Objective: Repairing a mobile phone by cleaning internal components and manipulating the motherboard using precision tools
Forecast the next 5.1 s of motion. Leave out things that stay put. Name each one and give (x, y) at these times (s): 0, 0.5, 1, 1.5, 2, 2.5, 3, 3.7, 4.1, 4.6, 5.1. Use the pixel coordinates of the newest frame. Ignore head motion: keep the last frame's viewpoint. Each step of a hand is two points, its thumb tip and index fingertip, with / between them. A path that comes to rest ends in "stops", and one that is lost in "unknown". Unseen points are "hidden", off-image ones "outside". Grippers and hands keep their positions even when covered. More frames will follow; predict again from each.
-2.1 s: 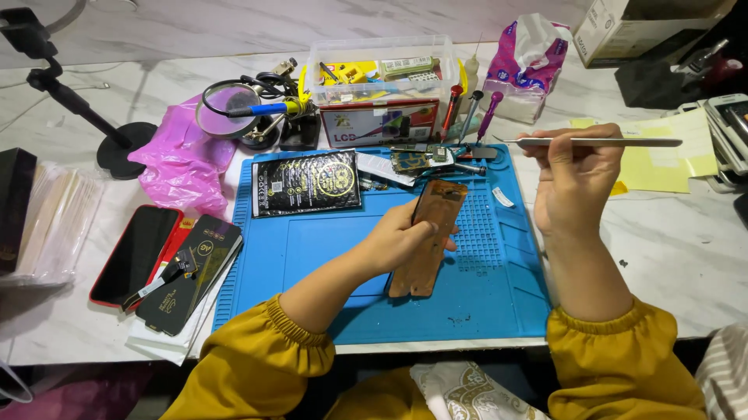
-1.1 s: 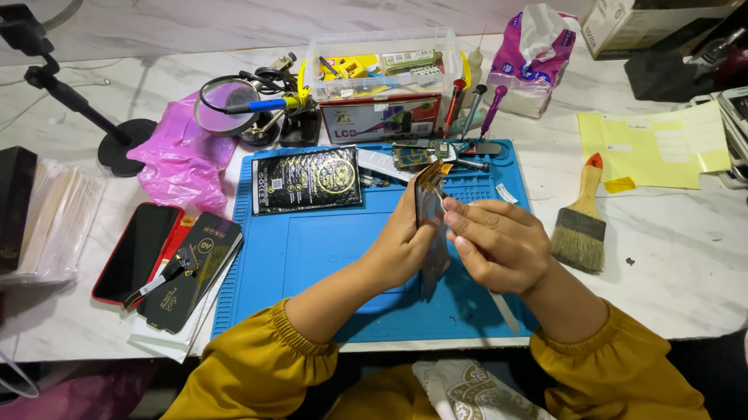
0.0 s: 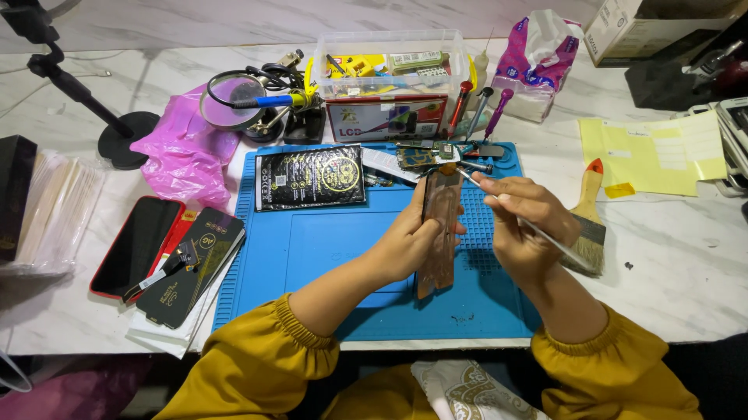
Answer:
metal tweezers: (526, 220) (536, 186) (528, 181) (521, 182) (523, 183) (527, 171) (529, 160) (508, 190) (524, 160) (528, 157) (508, 206)
left hand: (436, 217)/(458, 186) (431, 212)/(442, 182) (437, 203)/(444, 189) (439, 208)/(448, 196) (440, 208)/(450, 194) (441, 208)/(453, 193) (440, 212)/(452, 200) (435, 206)/(466, 212) (443, 214)/(455, 209) (444, 209)/(463, 207) (427, 194)/(464, 205)
right hand: (482, 194)/(488, 202) (494, 181)/(517, 176) (489, 176)/(512, 170) (483, 178)/(502, 173) (485, 174)/(498, 182) (496, 163)/(508, 169) (505, 153)/(516, 157) (479, 180)/(492, 186) (508, 157)/(514, 163) (512, 153)/(516, 157) (462, 194)/(475, 199)

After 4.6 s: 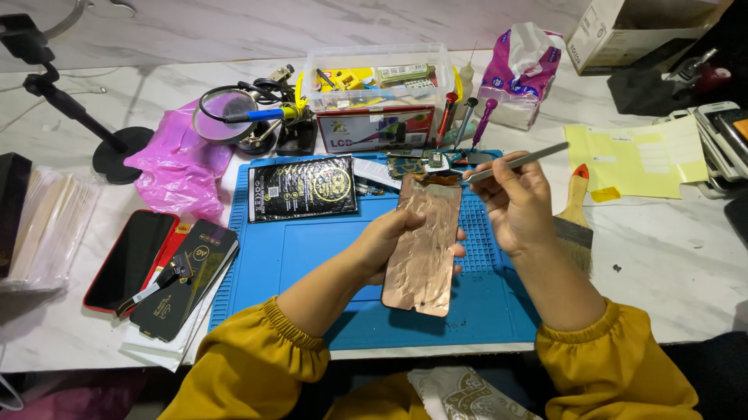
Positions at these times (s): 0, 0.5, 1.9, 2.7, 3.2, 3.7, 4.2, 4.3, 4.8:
copper-backed phone screen: (423, 247) (420, 236) (420, 239) (424, 245) (423, 257) (424, 242) (436, 271) (436, 272) (425, 248)
metal tweezers: (514, 163) (495, 211) (512, 178) (489, 232) (513, 168) (524, 177) (507, 171) (501, 171) (517, 177)
small orange flex circuit: (439, 180) (420, 174) (427, 178) (427, 184) (442, 181) (429, 173) (467, 206) (469, 204) (439, 177)
left hand: (434, 215)/(453, 213) (417, 202)/(454, 211) (425, 211)/(441, 204) (435, 215)/(441, 208) (435, 228)/(448, 220) (434, 213)/(444, 212) (450, 247)/(476, 244) (450, 250)/(475, 245) (438, 220)/(445, 214)
right hand: (499, 160)/(503, 163) (450, 200)/(463, 206) (485, 169)/(498, 177) (443, 205)/(454, 213) (491, 159)/(502, 168) (492, 167)/(506, 170) (478, 166)/(491, 170) (474, 164)/(486, 169) (496, 177)/(504, 170)

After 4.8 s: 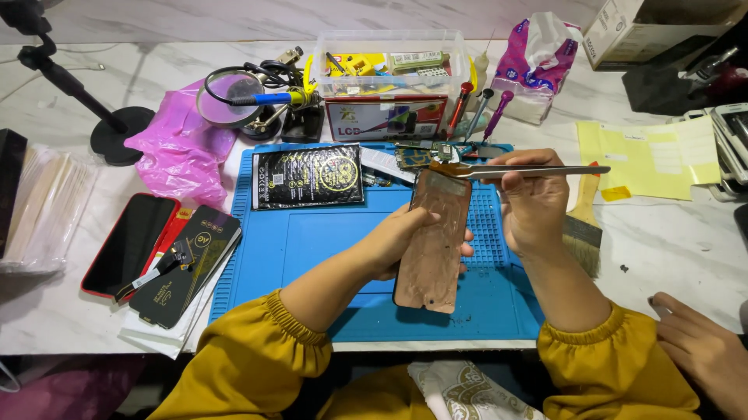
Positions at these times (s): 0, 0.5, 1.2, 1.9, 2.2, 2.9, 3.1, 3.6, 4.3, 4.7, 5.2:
small orange flex circuit: (451, 169) (438, 159) (447, 163) (453, 172) (450, 173) (457, 176) (461, 181) (459, 184) (462, 181) stops
left hand: (448, 213)/(454, 208) (438, 205)/(456, 207) (447, 221)/(459, 211) (444, 233)/(462, 215) (445, 233)/(459, 214) (445, 237)/(463, 220) (445, 240)/(463, 223) (442, 242)/(462, 215) (444, 241)/(452, 181) (451, 246)/(460, 183) (448, 246)/(459, 170)
right hand: (510, 171)/(519, 164) (521, 155)/(527, 153) (505, 160)/(515, 164) (507, 160)/(517, 166) (486, 174)/(504, 179) (509, 161)/(522, 166) (502, 165)/(515, 168) (483, 178)/(501, 184) (504, 161)/(517, 170) stops

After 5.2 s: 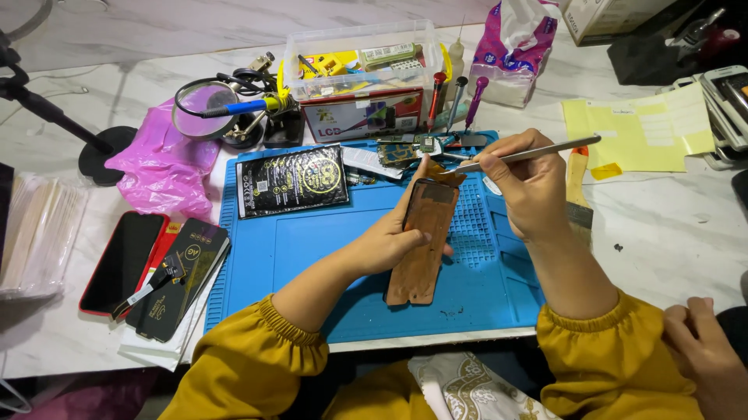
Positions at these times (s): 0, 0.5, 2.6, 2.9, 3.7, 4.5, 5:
copper-backed phone screen: (422, 241) (421, 238) hidden (377, 206) (368, 203) (375, 207) (393, 241)
metal tweezers: (524, 155) (519, 162) hidden (479, 187) (469, 190) (463, 175) (484, 179)
small orange flex circuit: (444, 173) (439, 169) hidden hidden (362, 133) (377, 136) (421, 176)
left hand: (431, 240)/(438, 162) (424, 232)/(425, 149) unknown

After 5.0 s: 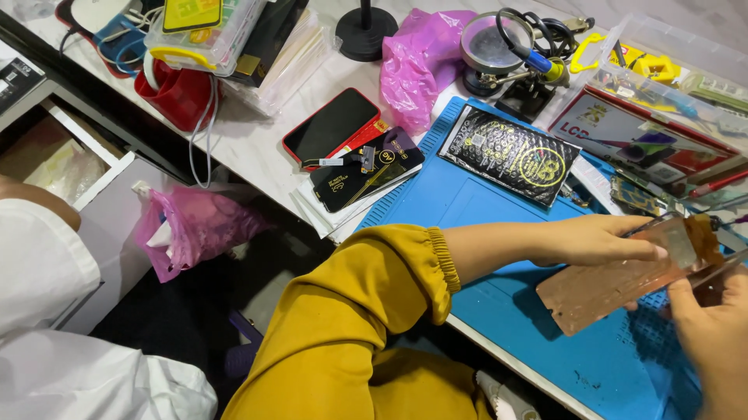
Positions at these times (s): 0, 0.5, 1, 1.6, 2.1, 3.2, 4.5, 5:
copper-backed phone screen: (617, 276) (574, 277) (574, 277) (574, 277) (574, 277) (591, 271) (676, 308) (626, 304)
metal tweezers: (708, 276) (746, 279) (745, 263) outside outside outside (629, 293) (629, 293)
black and gold plastic packet: (510, 156) (510, 156) (508, 156) (541, 115) (512, 131) (496, 147) stops
small orange flex circuit: (702, 238) (648, 276) (648, 276) (648, 276) (648, 276) (669, 273) (705, 323) (713, 315)
left hand: (662, 253)/(670, 253) (634, 261)/(625, 242) (501, 197)/(561, 132) (559, 141)/(591, 94) (524, 174)/(582, 108) (612, 280)/(617, 245) (671, 295)/(746, 297) (670, 304)/(659, 310)
right hand: (674, 273)/(688, 274) (701, 269)/(720, 274) (683, 263)/(700, 272) (688, 266)/(707, 270) (698, 262)/(720, 269) outside (746, 309)/(735, 311) (739, 297)/(726, 298)

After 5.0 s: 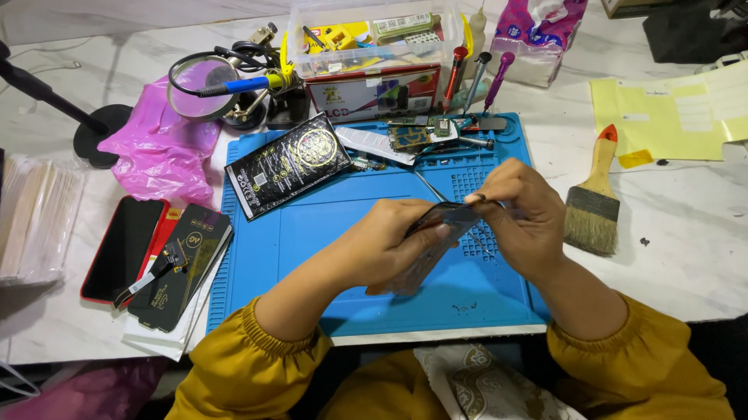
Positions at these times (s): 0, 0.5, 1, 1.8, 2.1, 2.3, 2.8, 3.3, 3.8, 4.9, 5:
copper-backed phone screen: (428, 247) (430, 265) (419, 227) (399, 266) stops
small orange flex circuit: (473, 220) (474, 211) (564, 158) (486, 155) (453, 182) (453, 189) (348, 218) (251, 244) (162, 269) (170, 245) (170, 245)
left hand: (445, 231)/(449, 237) (452, 229)/(434, 254) (423, 187)/(442, 197) (436, 204)/(430, 166) (432, 202)/(433, 196) (414, 213)/(428, 214) (360, 189)/(354, 170) (120, 291)/(107, 264) (166, 275)/(150, 271) (196, 316)/(152, 288) (198, 316)/(142, 289)
right hand: (473, 198)/(471, 202) (471, 197)/(480, 203) (556, 162)/(559, 138) (483, 177)/(482, 163) (461, 199)/(470, 189) (471, 197)/(478, 189) (449, 199)/(451, 189) (445, 208)/(444, 204) (444, 201)/(443, 195) (442, 222)/(439, 217) (449, 194)/(452, 195)

